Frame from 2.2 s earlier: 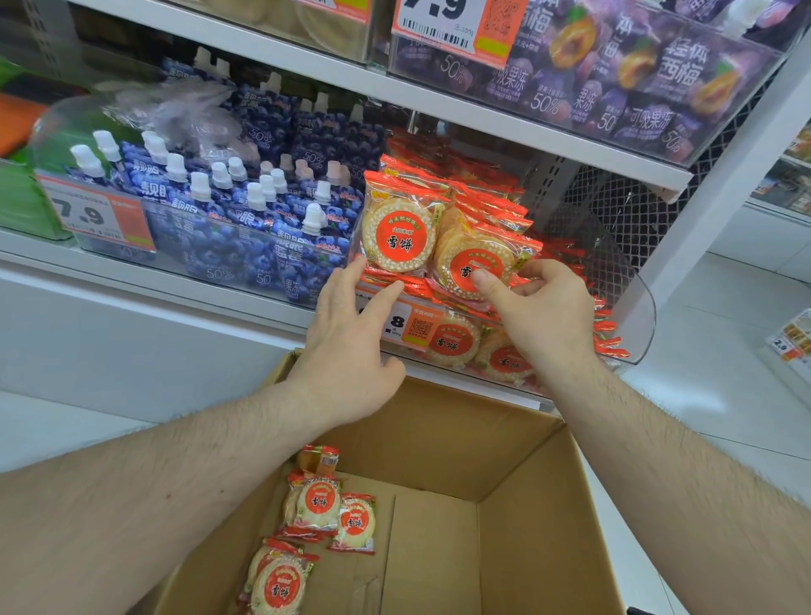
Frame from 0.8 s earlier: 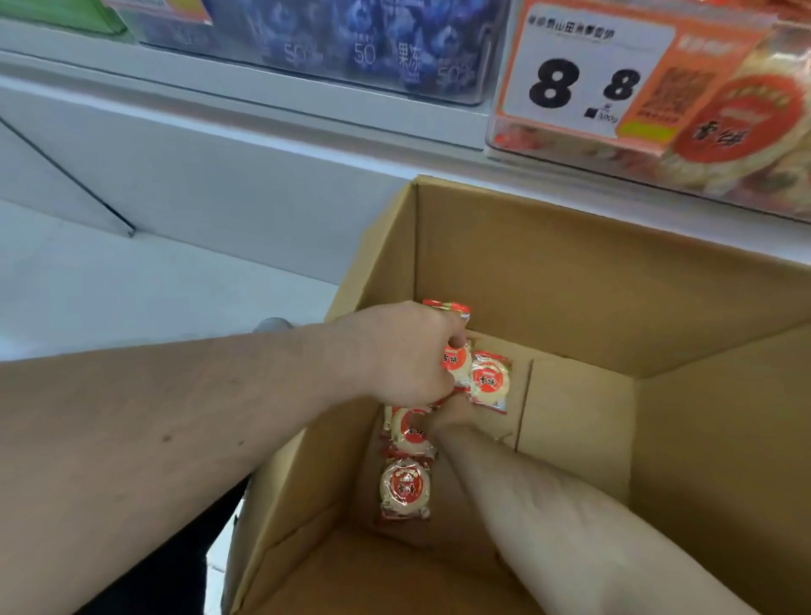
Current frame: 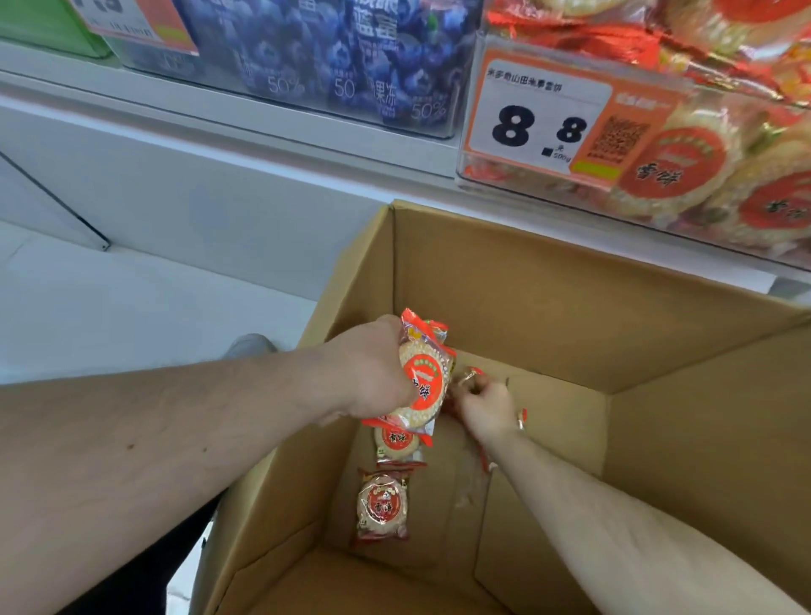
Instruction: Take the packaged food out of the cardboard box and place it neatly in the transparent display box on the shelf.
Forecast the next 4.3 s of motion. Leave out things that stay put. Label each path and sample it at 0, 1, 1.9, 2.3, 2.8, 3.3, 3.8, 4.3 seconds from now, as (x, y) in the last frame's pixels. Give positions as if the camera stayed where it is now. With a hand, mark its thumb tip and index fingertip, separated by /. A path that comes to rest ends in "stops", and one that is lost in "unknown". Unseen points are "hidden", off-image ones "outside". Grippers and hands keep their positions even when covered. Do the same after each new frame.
red-wrapped rice cracker packet: (748, 19) (748, 19) (748, 19) (748, 19) (748, 19) outside outside outside
red-wrapped rice cracker packet: (422, 378) (453, 382) hidden hidden hidden hidden hidden hidden
red-wrapped rice cracker packet: (476, 384) (500, 431) (752, 203) (765, 138) (741, 170) (658, 150) (654, 157) (774, 116)
left hand: (422, 388)/(408, 334) (432, 385)/(427, 324) (713, 237)/(688, 250) (710, 185)/(715, 173) (797, 198)/outside (675, 172)/outside (678, 180)/(636, 39) (799, 140)/(745, 5)
right hand: (447, 388)/(454, 403) (489, 430)/(497, 421) outside (735, 139)/outside (764, 147)/(729, 150) outside outside outside

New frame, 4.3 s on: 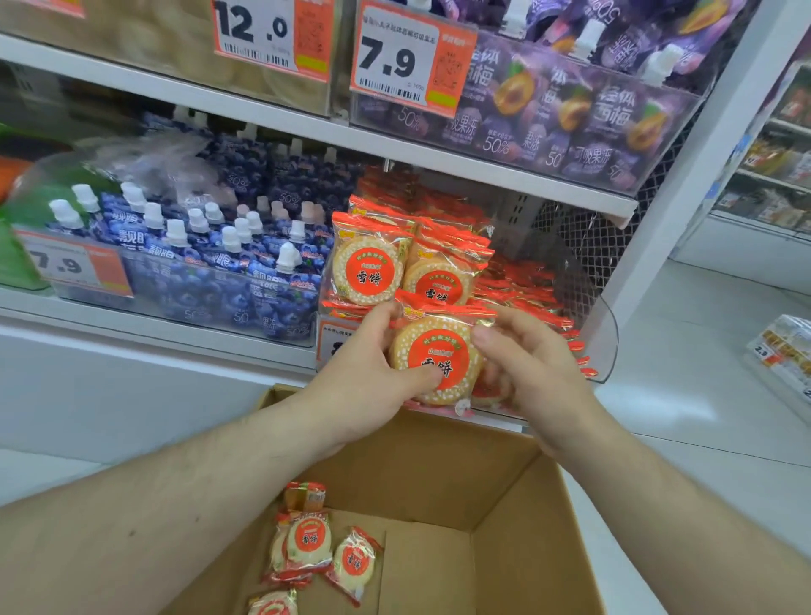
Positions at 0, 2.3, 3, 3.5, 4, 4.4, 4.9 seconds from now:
red-wrapped rice cracker packet: (437, 359) (488, 245) (495, 250) stops
red-wrapped rice cracker packet: (308, 538) (308, 538) (308, 538) (312, 532) (311, 502) stops
red-wrapped rice cracker packet: (354, 563) (354, 563) (354, 563) (354, 563) (354, 559) (354, 557) (367, 534)
left hand: (442, 371)/(421, 316) (496, 277)/(497, 204) (341, 501)/(361, 463) (281, 520)/(312, 493) (321, 516)/(291, 486) (318, 523)/(302, 493) (313, 502)/(312, 495)
right hand: (458, 331)/(468, 324) (492, 255)/(509, 248) (367, 487)/(374, 495) (299, 542)/(327, 544) (316, 521)/(319, 527) (340, 571)/(375, 536) (349, 559)/(372, 498)

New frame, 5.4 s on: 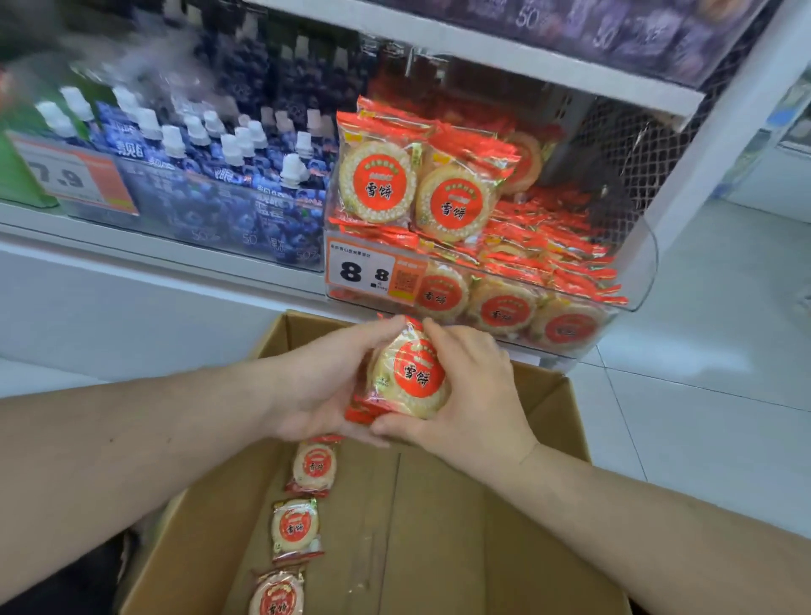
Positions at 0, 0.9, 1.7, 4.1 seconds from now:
red-wrapped rice cracker packet: (412, 373) (507, 278) (531, 161) hidden
red-wrapped rice cracker packet: (314, 465) (314, 465) (314, 465) (330, 444)
left hand: (417, 329)/(438, 366) (508, 285)/(501, 251) (430, 262)/(451, 255) (320, 439)/(308, 434)
right hand: (371, 422)/(419, 321) (505, 306)/(497, 291) (528, 175)/(537, 183) (323, 465)/(327, 461)

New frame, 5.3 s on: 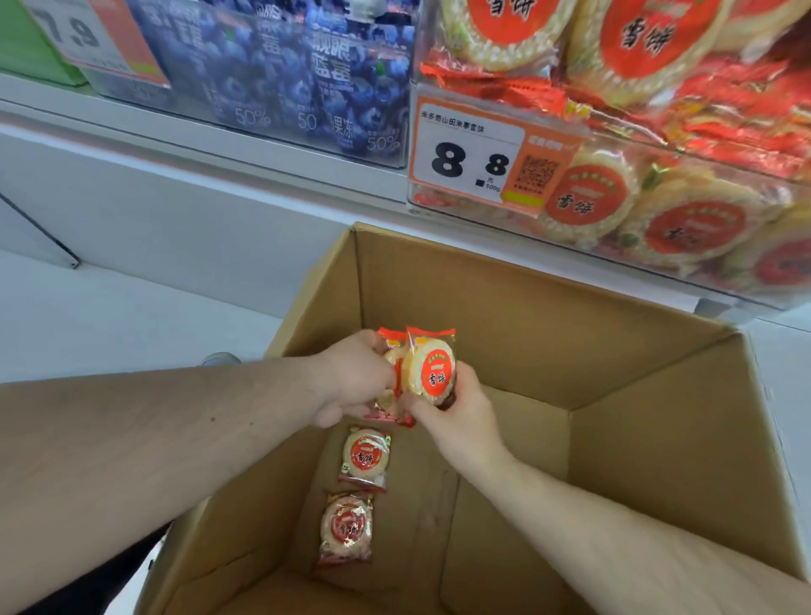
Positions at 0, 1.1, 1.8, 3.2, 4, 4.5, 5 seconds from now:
red-wrapped rice cracker packet: (431, 370) (367, 427) (448, 366) hidden hidden hidden hidden
red-wrapped rice cracker packet: (346, 526) (343, 522) (577, 388) outside outside outside (792, 0)
left hand: (393, 387)/(402, 356) (369, 430)/(362, 405) (458, 328)/(461, 333) outside/(785, 98) (588, 209)/(608, 193) (594, 226)/(595, 218) (602, 192)/(633, 165)
right hand: (401, 398)/(427, 371) (326, 522)/(386, 487) (573, 354)/(546, 353) outside/(784, 164) outside (752, 14)/(762, 52) (772, 14)/(785, 13)

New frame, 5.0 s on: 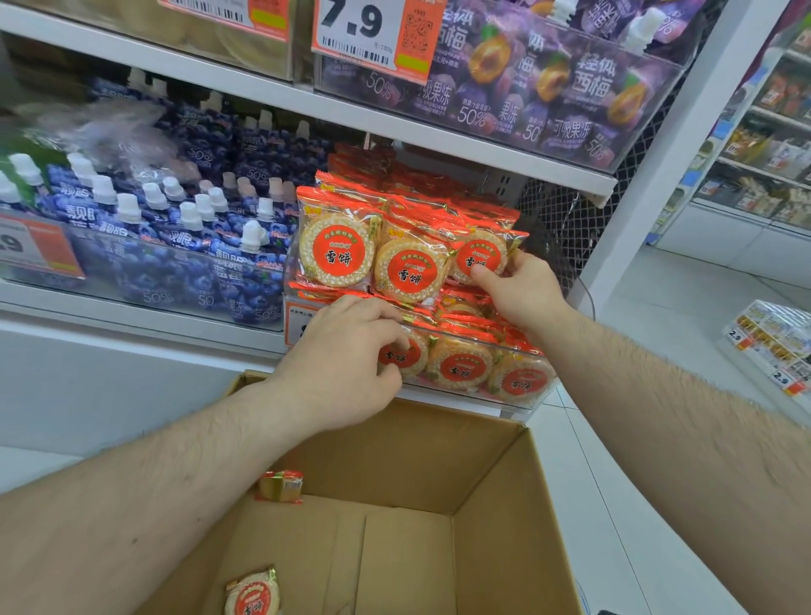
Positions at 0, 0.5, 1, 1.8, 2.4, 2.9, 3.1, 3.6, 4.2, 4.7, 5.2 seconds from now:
red-wrapped rice cracker packet: (253, 596) (253, 596) (253, 596) (253, 596) (269, 567) (277, 507) (312, 427) (343, 498) (375, 471) hidden hidden
red-wrapped rice cracker packet: (281, 486) (281, 486) (282, 484) (263, 569) (286, 534) (330, 426) (397, 375) (370, 405) (395, 404) (519, 273) (484, 272)
left hand: (396, 357)/(412, 340) (370, 390)/(383, 375) (271, 509)/(267, 503) (252, 526)/(249, 536) (256, 519)/(243, 525) (323, 483)/(339, 427) (330, 455)/(351, 394) (382, 455)/(402, 394) (399, 418)/(409, 391) (378, 275)/(374, 263) (340, 292)/(280, 223)
right hand: (472, 261)/(484, 256) (434, 306)/(446, 314) (288, 503)/(298, 479) (221, 600)/(268, 569) (257, 596)/(294, 550) (300, 501)/(339, 454) (390, 415)/(425, 414) (385, 428)/(405, 436) (385, 427)/(401, 389) (510, 286)/(526, 262) (480, 274)/(505, 268)

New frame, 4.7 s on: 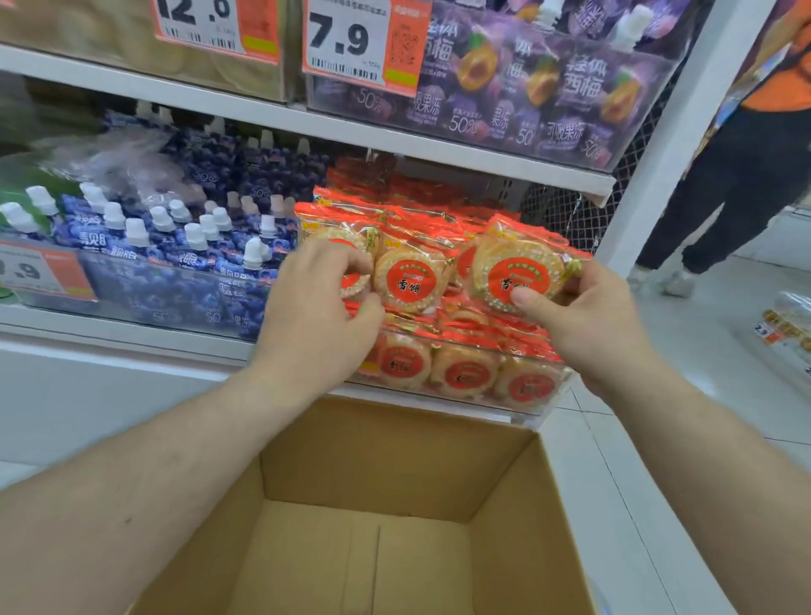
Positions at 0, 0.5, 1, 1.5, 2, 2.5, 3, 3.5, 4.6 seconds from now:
red-wrapped rice cracker packet: (411, 279) (411, 279) (411, 279) (411, 279) (393, 268) (404, 276) (414, 283) stops
red-wrapped rice cracker packet: (517, 278) (485, 278) (481, 283) (470, 290) (468, 317) stops
left hand: (375, 286)/(371, 274) (341, 304)/(280, 239) (350, 307)/(302, 246) (350, 308)/(302, 248) (355, 306)/(301, 245) (346, 278)/(315, 235) (342, 262)/(303, 221) (341, 260)/(304, 217) (339, 266)/(302, 220)
right hand: (509, 291)/(525, 266) (481, 280)/(507, 272) (473, 299)/(511, 225) (479, 293)/(478, 232) (384, 272)/(400, 204) (348, 236)/(383, 188) (299, 157)/(345, 187) (283, 150)/(315, 157) (364, 171)/(398, 197)

